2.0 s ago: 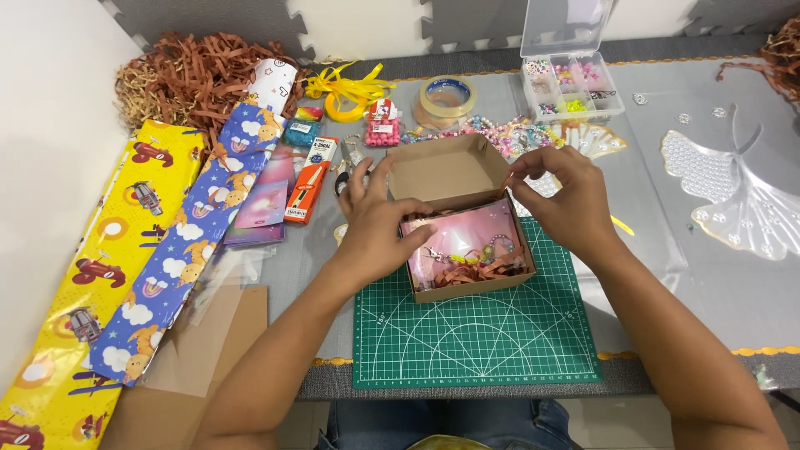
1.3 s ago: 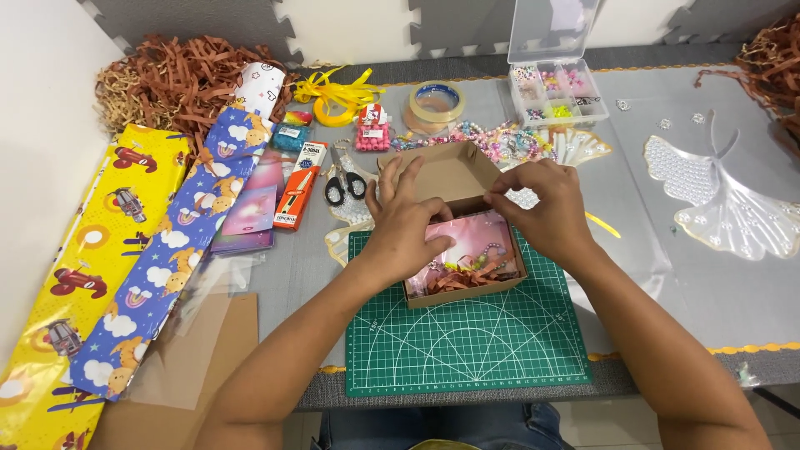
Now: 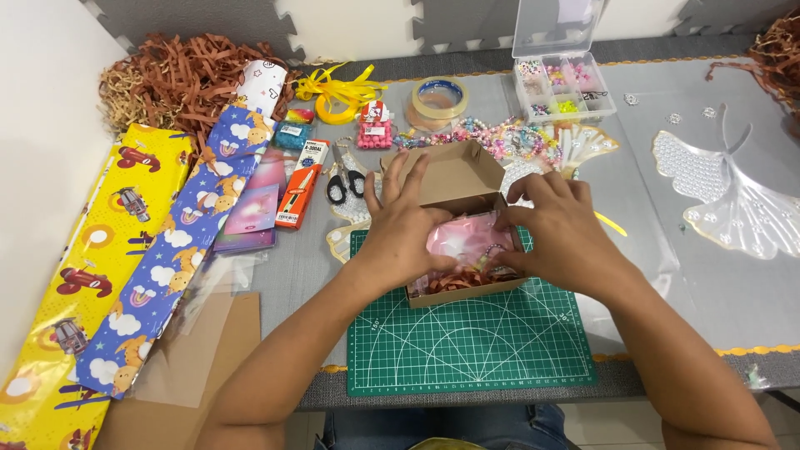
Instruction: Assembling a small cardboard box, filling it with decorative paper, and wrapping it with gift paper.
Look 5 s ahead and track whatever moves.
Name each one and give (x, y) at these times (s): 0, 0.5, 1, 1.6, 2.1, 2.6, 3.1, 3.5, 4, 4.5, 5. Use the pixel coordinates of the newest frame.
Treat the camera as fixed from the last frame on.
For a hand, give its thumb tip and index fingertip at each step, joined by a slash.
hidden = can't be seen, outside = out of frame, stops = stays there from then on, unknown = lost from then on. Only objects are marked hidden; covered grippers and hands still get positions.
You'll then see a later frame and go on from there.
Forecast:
small brown cardboard box: (462, 244) (462, 243) (457, 241) (457, 233) (450, 228) (453, 236) (452, 240) (456, 238) (451, 237) stops
left hand: (461, 269)/(449, 222) (454, 266)/(442, 222) (376, 189)/(366, 197) (396, 180)/(397, 174) (380, 198)/(388, 168) (381, 219)/(392, 192) (383, 300)/(389, 188) (411, 295)/(423, 198) (415, 289)/(401, 180) (410, 289)/(405, 182) (387, 298)/(385, 168)
right hand: (498, 261)/(504, 233) (476, 234)/(489, 212) (488, 206)/(488, 198) (520, 173)/(529, 172) (500, 182)/(492, 164) (508, 200)/(497, 179) (540, 257)/(505, 190) (503, 283)/(487, 196) (503, 284)/(502, 177) (505, 271)/(492, 192) (502, 286)/(491, 201)

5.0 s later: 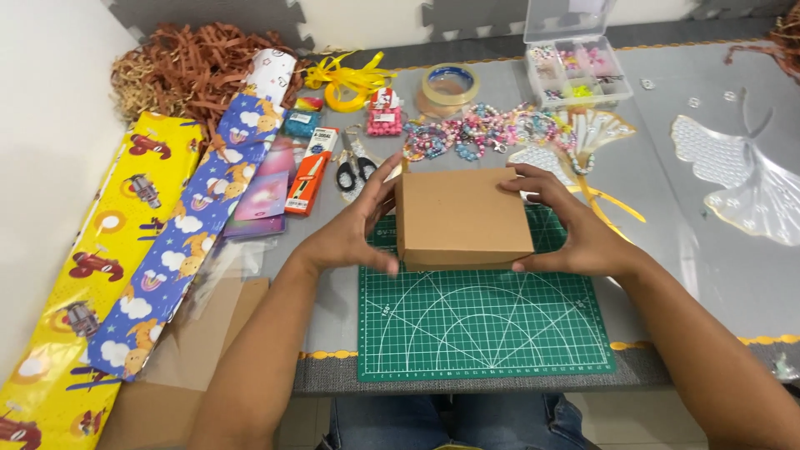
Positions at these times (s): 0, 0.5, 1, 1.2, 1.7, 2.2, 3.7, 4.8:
small brown cardboard box: (464, 219) (469, 217) (469, 218) (468, 217) (472, 216) (468, 208) (592, 128) (534, 172)
left hand: (398, 284)/(396, 154) (411, 256)/(401, 159) (429, 229)/(422, 165) (454, 249)/(433, 177) (442, 256)/(436, 187) (430, 267)/(434, 184) (340, 150)/(349, 156) (223, 100)/(192, 44)
right hand: (516, 274)/(504, 186) (501, 272)/(486, 209) (488, 281)/(477, 202) (486, 258)/(474, 200) (494, 277)/(486, 190) (507, 283)/(517, 159) (638, 153)/(634, 123) (579, 188)/(571, 161)

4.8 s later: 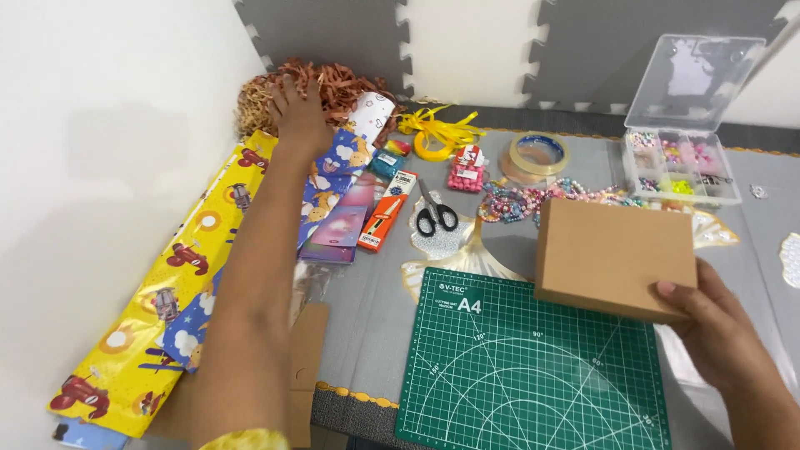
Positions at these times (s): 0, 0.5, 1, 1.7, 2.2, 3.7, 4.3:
small brown cardboard box: (615, 259) outside (786, 323) (771, 291) (723, 273) hidden hidden
blue patterned wrapping paper: (260, 247) (260, 247) (260, 247) (260, 247) (260, 247) (245, 245) (234, 242)
left hand: (325, 129)/(312, 79) (432, 278)/(434, 258) outside/(550, 431) outside/(539, 410) outside/(521, 396) (498, 447)/(518, 392) outside/(448, 443)
right hand: (666, 288)/(660, 256) outside outside outside (690, 272)/(719, 247) (302, 170)/(288, 152) (242, 263)/(250, 270)

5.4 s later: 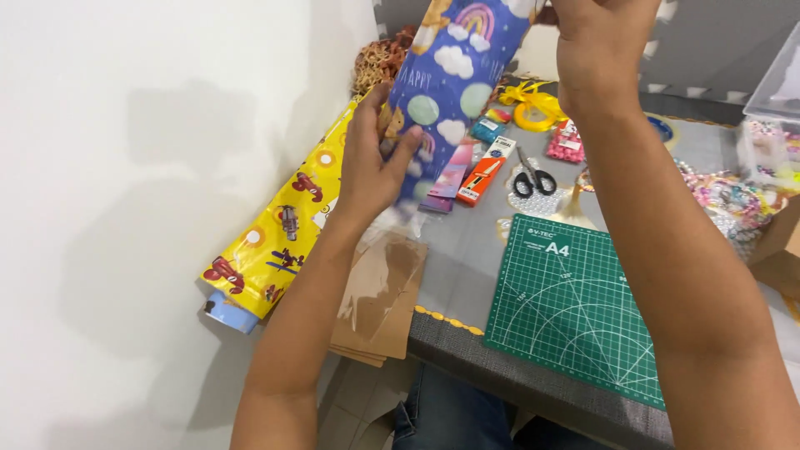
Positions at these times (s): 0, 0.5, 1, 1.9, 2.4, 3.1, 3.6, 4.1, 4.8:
blue patterned wrapping paper: (452, 75) (547, 144) (646, 188) (664, 214) (648, 214) (641, 208) (640, 238) (631, 239) (628, 244)
left hand: (416, 128)/(386, 86) (471, 168)/(477, 145) (595, 205)/(591, 167) (552, 210)/(559, 185) (593, 207)/(547, 177) (517, 190)/(520, 171) (556, 261)/(578, 242) (553, 327)/(583, 230) (526, 325)/(584, 301)
right hand: outside (587, 41)/(597, 25) (606, 218)/(660, 154) (725, 265)/(721, 247) (723, 271)/(719, 254) (738, 247)/(763, 219) (627, 359)/(621, 333) (646, 403)/(623, 352) (656, 398)/(605, 379)

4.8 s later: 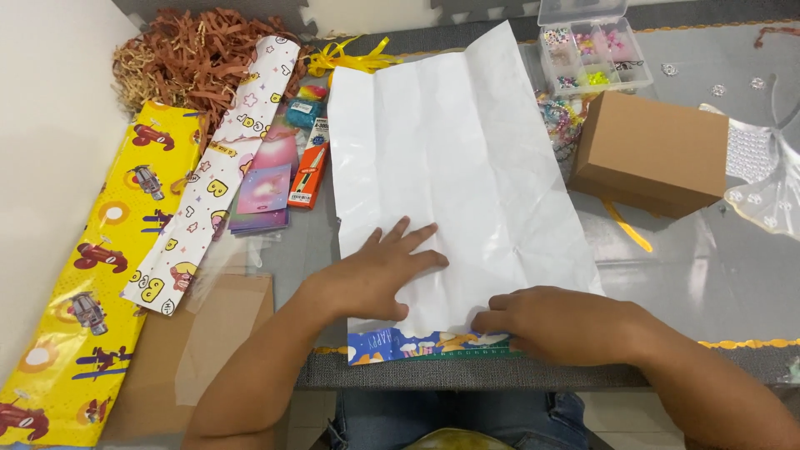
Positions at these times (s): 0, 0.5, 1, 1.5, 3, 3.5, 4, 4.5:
small brown cardboard box: (650, 154) (650, 154) (640, 148) (544, 175) (456, 217) (461, 216) (454, 233) (445, 214)
blue patterned wrapping paper: (458, 200) (468, 208) (469, 206) (476, 205) (464, 211) (463, 209) (462, 244) (466, 224)
left hand: (396, 312)/(442, 265) (469, 383)/(449, 306) (437, 377)/(446, 314) (436, 379)/(434, 335) (421, 372)/(431, 378) (403, 348)/(425, 348) (401, 392)/(414, 397) (416, 278)/(424, 252)
right hand: (517, 339)/(475, 338) (574, 243)/(572, 177) (632, 190)/(632, 98) (551, 248)/(535, 125) (454, 286)/(423, 176) (462, 268)/(428, 172) (455, 290)/(424, 195) (456, 227)/(427, 190)

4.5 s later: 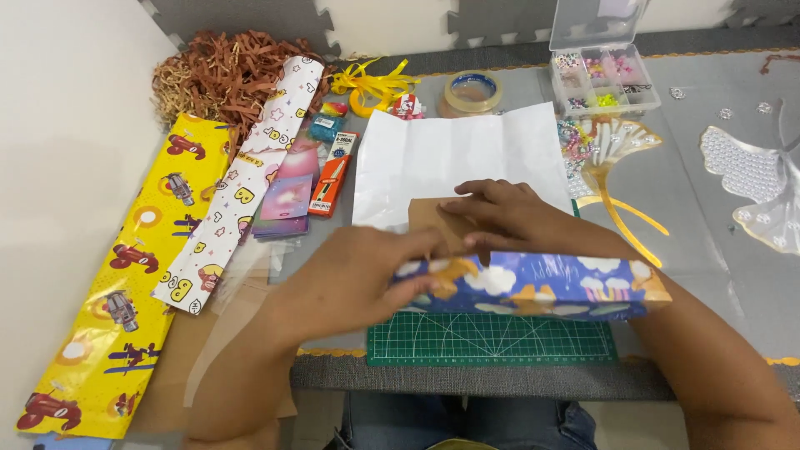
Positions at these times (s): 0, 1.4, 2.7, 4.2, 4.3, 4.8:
blue patterned wrapping paper: (481, 238) (463, 222) stops
left hand: (433, 286)/(442, 263) (414, 192)/(412, 175) (481, 269)/(485, 232) (432, 183)/(435, 171) (430, 178)/(445, 184) (402, 209)/(414, 206)
right hand: (470, 240)/(443, 204) (481, 261)/(474, 200) (494, 200)/(497, 189) (482, 267)/(486, 205) (478, 271)/(488, 206) (476, 296)/(489, 208)

